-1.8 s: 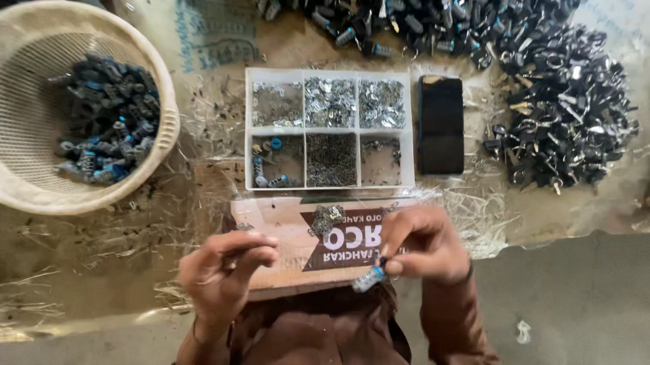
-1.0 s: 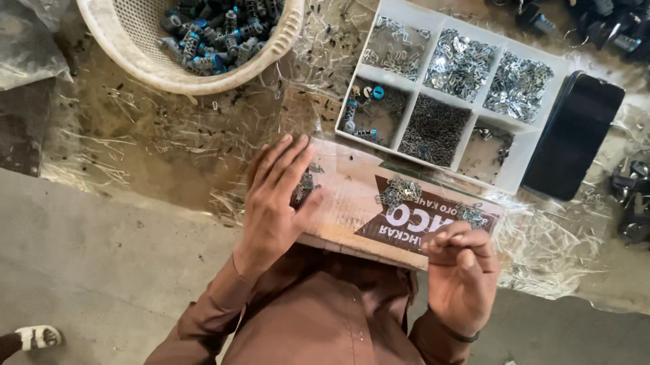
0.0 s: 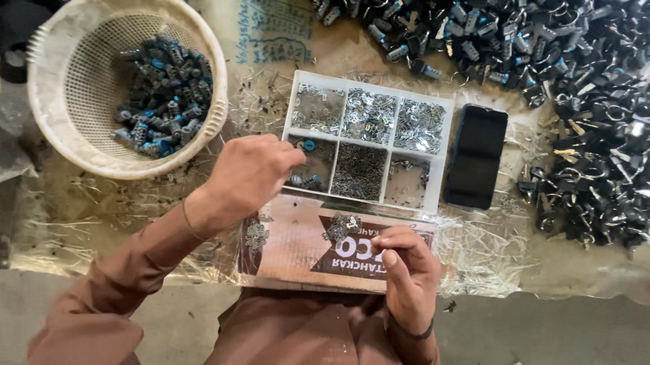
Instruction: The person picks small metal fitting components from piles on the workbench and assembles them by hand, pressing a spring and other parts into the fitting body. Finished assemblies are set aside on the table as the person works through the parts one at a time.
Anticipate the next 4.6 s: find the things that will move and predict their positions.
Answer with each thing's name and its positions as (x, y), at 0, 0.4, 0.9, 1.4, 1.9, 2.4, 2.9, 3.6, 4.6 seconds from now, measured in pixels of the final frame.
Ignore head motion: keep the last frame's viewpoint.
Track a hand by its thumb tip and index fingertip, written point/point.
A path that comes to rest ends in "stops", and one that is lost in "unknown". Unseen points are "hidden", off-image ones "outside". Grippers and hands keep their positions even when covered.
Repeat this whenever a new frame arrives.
gray slotted lock cylinder with blue cap: hidden hidden (300, 154) (319, 163) (323, 169) (350, 176) (344, 164) (336, 147) (332, 150)
left hand: (286, 169)/(300, 163) (287, 171)/(287, 174) (292, 157)/(297, 146) (298, 164)/(306, 157) (298, 202)/(312, 168) (325, 197)/(329, 162) (336, 198)/(343, 165) (333, 160)/(344, 129) (333, 159)/(340, 132)
right hand: (391, 255)/(384, 246) (390, 241)/(383, 232) (353, 215)/(361, 200) (314, 176)/(319, 154) (317, 190)/(324, 155) (351, 190)/(350, 166) (359, 196)/(366, 178) (353, 152)/(355, 146) (349, 151)/(354, 145)

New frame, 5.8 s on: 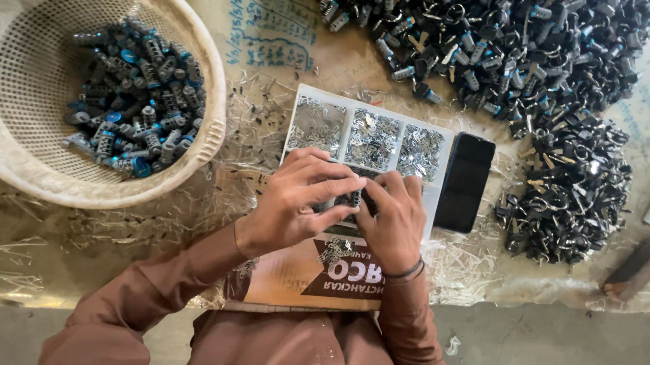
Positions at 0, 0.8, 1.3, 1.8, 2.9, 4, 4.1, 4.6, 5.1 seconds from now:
right hand: (363, 193)/(367, 181) (369, 188)/(375, 177) (368, 200)/(367, 194) (365, 199)/(367, 193) (358, 206)/(363, 195) (372, 202)/(375, 197) (366, 207)/(368, 201) (359, 209)/(365, 202) (366, 189)/(372, 183)

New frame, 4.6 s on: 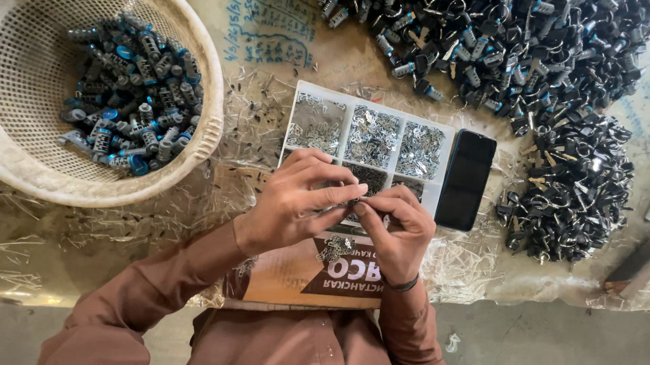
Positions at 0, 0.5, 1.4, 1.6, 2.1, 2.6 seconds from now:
left hand: (343, 210)/(361, 189) (347, 206)/(359, 181) (342, 207)/(362, 184) (343, 209)/(363, 184) (340, 204)/(357, 182) (343, 205)/(355, 177)
right hand: (359, 207)/(365, 200) (365, 186)/(371, 180) (357, 197)/(364, 191) (356, 196)/(363, 192) (358, 199)/(363, 194) (363, 195)/(366, 191)

